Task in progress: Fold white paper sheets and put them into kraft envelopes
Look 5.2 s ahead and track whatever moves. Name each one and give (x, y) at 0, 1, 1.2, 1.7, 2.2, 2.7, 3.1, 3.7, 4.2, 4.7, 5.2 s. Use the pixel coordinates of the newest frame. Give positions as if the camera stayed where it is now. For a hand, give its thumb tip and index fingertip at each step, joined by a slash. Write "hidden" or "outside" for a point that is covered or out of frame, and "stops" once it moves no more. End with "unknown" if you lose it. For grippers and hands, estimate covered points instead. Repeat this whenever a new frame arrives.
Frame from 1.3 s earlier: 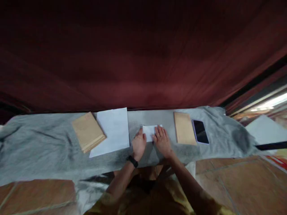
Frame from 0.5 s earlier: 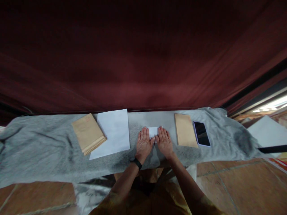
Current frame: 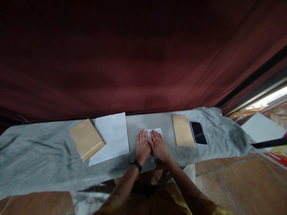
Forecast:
left hand: (147, 141)/(146, 132) (149, 139)/(143, 132) (149, 146)/(149, 138) (146, 147)/(151, 141) (144, 134)/(144, 132) (143, 143)/(142, 135) (153, 143)/(151, 136) (151, 145)/(148, 135) (150, 144)/(144, 135) (154, 151)/(153, 141) (150, 149)/(147, 140)
right hand: (151, 141)/(151, 133) (155, 143)/(156, 134) (156, 143)/(157, 134) (156, 145)/(156, 136) (162, 132)/(161, 132) (157, 138)/(156, 131) (154, 146)/(152, 137) (156, 144)/(157, 135) (158, 147)/(159, 137) stops

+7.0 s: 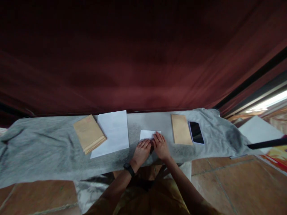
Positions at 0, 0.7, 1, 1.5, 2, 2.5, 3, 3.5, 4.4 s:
left hand: (149, 148)/(152, 145) (150, 140)/(146, 132) (147, 141)/(146, 132) (151, 147)/(152, 139) (152, 149)/(152, 139) (152, 149)/(152, 139) (152, 142)/(151, 133) (147, 135)/(148, 132) (150, 149)/(152, 147)
right hand: (154, 142)/(153, 135) (157, 141)/(158, 133) (150, 141)/(151, 134) (153, 143)/(154, 134) (156, 144)/(158, 135) (157, 144)/(159, 135) (157, 143)/(159, 134) (160, 135)/(159, 130) (166, 147)/(161, 145)

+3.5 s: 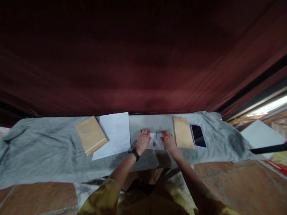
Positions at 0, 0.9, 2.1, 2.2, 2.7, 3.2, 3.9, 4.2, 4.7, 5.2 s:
left hand: (149, 137)/(150, 134) (152, 152)/(154, 150) (154, 153)/(156, 146) (154, 154)/(156, 146) (154, 155)/(156, 147) (157, 147)/(151, 137) (149, 146)/(146, 136) (148, 146)/(146, 136) (147, 146)/(143, 137) (164, 153)/(160, 142)
right hand: (162, 138)/(161, 133) (168, 150)/(163, 148) (157, 145)/(155, 139) (158, 147)/(156, 140) (158, 148)/(156, 138) (158, 146)/(157, 137) (155, 146)/(157, 137) (150, 148)/(151, 139) (159, 146)/(162, 137) (161, 148)/(161, 138)

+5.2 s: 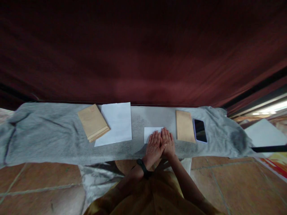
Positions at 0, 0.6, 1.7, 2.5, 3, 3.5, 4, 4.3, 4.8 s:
left hand: (165, 145)/(161, 134) (151, 142)/(149, 132) (157, 139)/(156, 130) (146, 131)/(146, 125) (150, 131)/(149, 130) (150, 134)/(144, 125) (149, 135)/(150, 128) (162, 138)/(161, 130) (154, 137)/(155, 128)
right hand: (162, 139)/(162, 130) (158, 137)/(160, 129) (161, 138)/(163, 130) (157, 142)/(158, 133) (150, 148)/(154, 135) (166, 133)/(164, 131) (165, 137)/(165, 131) (166, 138)/(165, 133) (157, 136)/(158, 129)

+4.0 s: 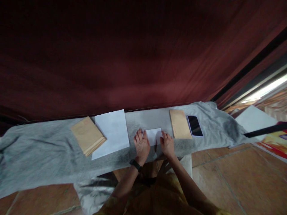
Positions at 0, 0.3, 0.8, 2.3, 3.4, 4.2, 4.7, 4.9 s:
left hand: (146, 139)/(146, 131) (159, 140)/(157, 131) (151, 140)/(151, 131) (162, 141)/(163, 133) (157, 142)/(155, 134) (150, 142)/(143, 134) (149, 141)/(145, 133) (148, 141)/(145, 132)
right hand: (162, 138)/(161, 132) (163, 139)/(161, 135) (154, 138)/(154, 131) (163, 150)/(159, 144) (159, 140)/(158, 131) (158, 141)/(158, 132) (156, 142)/(157, 133) (159, 142)/(160, 133)

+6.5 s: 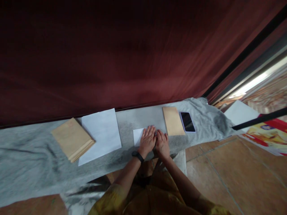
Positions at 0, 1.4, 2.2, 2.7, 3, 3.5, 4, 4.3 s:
left hand: (154, 137)/(156, 129) (141, 134)/(143, 135) (134, 135)/(140, 137) (138, 143)/(137, 133) (139, 142)/(140, 134) (144, 142)/(139, 133) stops
right hand: (158, 139)/(156, 132) (158, 139)/(157, 133) (155, 138)/(155, 136) (153, 138)/(153, 129) (149, 142)/(149, 134) (152, 141)/(153, 132) (144, 140)/(142, 133) (147, 140)/(144, 133)

